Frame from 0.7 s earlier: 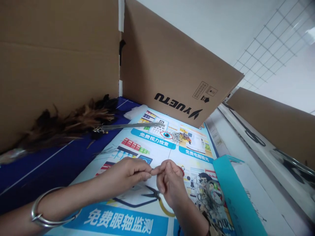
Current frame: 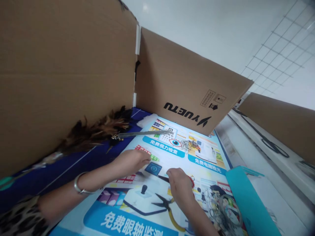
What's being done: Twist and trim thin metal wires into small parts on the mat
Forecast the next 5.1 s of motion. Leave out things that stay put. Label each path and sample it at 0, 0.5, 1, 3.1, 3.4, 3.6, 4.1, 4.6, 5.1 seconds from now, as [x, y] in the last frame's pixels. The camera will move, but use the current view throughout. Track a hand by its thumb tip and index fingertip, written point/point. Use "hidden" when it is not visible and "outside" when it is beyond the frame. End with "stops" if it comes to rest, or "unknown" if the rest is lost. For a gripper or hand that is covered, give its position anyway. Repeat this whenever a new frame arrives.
thin metal wire: hidden hidden hidden hidden hidden [157, 106] [163, 177] [166, 176] [180, 159]
left hand: [149, 160]/[149, 165] [137, 133]/[134, 133] [135, 135]/[135, 136] [132, 130]/[133, 133] [136, 128]/[137, 130] [144, 130]/[144, 133] [166, 175]/[160, 177] [161, 185]/[162, 186] [165, 177]/[163, 180]
right hand: [170, 174]/[165, 177] [173, 173]/[169, 177] [173, 174]/[169, 176] [171, 173]/[169, 176] [172, 173]/[169, 176] [173, 173]/[169, 174] [169, 181]/[167, 185] [172, 173]/[173, 166] [164, 172]/[162, 172]

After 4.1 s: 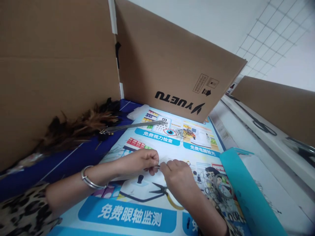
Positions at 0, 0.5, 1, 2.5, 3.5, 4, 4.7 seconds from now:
thin metal wire: [158, 166] [161, 164] [174, 147] [169, 146] [164, 162] [158, 165] [156, 162]
left hand: [160, 163]/[155, 166] [156, 173]/[157, 174] [160, 165]/[159, 168] [157, 169]/[157, 171] [144, 175]/[142, 176] [152, 171]/[150, 173] [153, 171]/[150, 176]
right hand: [165, 169]/[163, 172] [167, 160]/[167, 154] [159, 161]/[156, 160] [156, 161]/[153, 163] [174, 153]/[174, 156] [166, 160]/[163, 168] [162, 157]/[158, 163]

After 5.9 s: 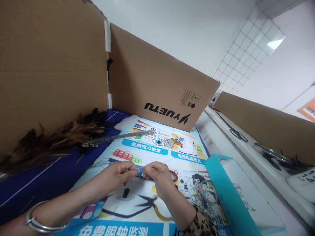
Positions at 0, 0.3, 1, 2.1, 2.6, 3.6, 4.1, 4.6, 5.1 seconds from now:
red-handled scissors: [171, 177] [171, 177] [160, 181] [165, 180] [162, 180] [160, 181] [157, 177] [160, 176] [167, 181]
thin metal wire: [140, 172] [145, 166] [145, 160] [144, 159] [146, 165] [148, 168] [142, 170] [140, 162] [143, 159]
left hand: [139, 172]/[133, 179] [135, 169]/[132, 175] [134, 164]/[131, 169] [137, 162]/[132, 169] [139, 170]/[135, 176] [137, 173]/[133, 180] [136, 172]/[131, 176] [133, 166]/[127, 171] [134, 163]/[128, 169]
right hand: [144, 167]/[143, 170] [155, 161]/[153, 165] [167, 185]/[159, 177] [158, 184]/[159, 175] [153, 177]/[152, 177] [153, 188]/[151, 182] [148, 185]/[150, 180] [154, 183]/[155, 180] [175, 180]/[169, 178]

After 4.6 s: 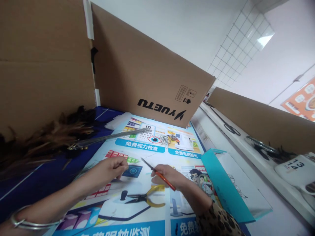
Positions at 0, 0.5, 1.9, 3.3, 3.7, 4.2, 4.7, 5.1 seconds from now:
red-handled scissors: [159, 175] [166, 179] stops
thin metal wire: hidden hidden hidden [95, 73] [79, 61] [42, 50] hidden hidden
left hand: [129, 167]/[123, 173] [131, 165]/[125, 171] [101, 139]/[103, 140] [37, 113]/[45, 112] [12, 111]/[20, 110] outside outside unknown
right hand: [153, 183]/[154, 180] [174, 178]/[167, 175] [156, 159]/[153, 159] [132, 183]/[123, 186] [103, 221]/[100, 228] [94, 226]/[98, 218] [96, 217]/[97, 223] [100, 215]/[99, 220]

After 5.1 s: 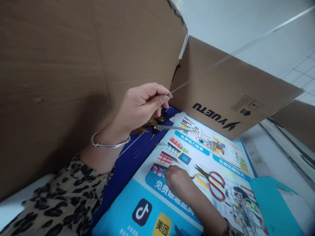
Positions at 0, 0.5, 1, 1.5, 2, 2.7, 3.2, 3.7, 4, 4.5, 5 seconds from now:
thin metal wire: [217, 64] [166, 124] [166, 128] [167, 130] [171, 135] [174, 124] [202, 114] [203, 160] [202, 163] [195, 160] [195, 160]
left hand: [168, 97]/[171, 100] [165, 125]/[162, 124] [164, 149]/[162, 150] [164, 149]/[162, 151] [166, 154]/[166, 157] [172, 148]/[171, 149] [195, 130]/[198, 132] [196, 159]/[196, 163] [191, 160]/[191, 164] [188, 158]/[188, 163] [187, 158]/[189, 162]
right hand: [169, 178]/[167, 180] [193, 167]/[188, 168] [192, 171]/[184, 170] [188, 171]/[180, 170] [185, 173]/[177, 170] [187, 171]/[182, 171] [188, 171]/[186, 171] [203, 161]/[203, 155] [204, 159]/[200, 160] stops

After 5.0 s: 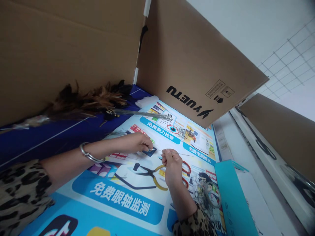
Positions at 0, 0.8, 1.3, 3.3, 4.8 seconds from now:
thin metal wire: [158, 150] [169, 143] [167, 145] [165, 144] [185, 119]
left hand: [148, 148]/[151, 154] [159, 140]/[161, 145] [157, 142]/[158, 145] [155, 140]/[152, 141] [167, 118]/[167, 120]
right hand: [166, 148]/[163, 151] [175, 144]/[174, 147] [174, 145]/[173, 148] [178, 146]/[175, 147] [112, 180]/[115, 171]

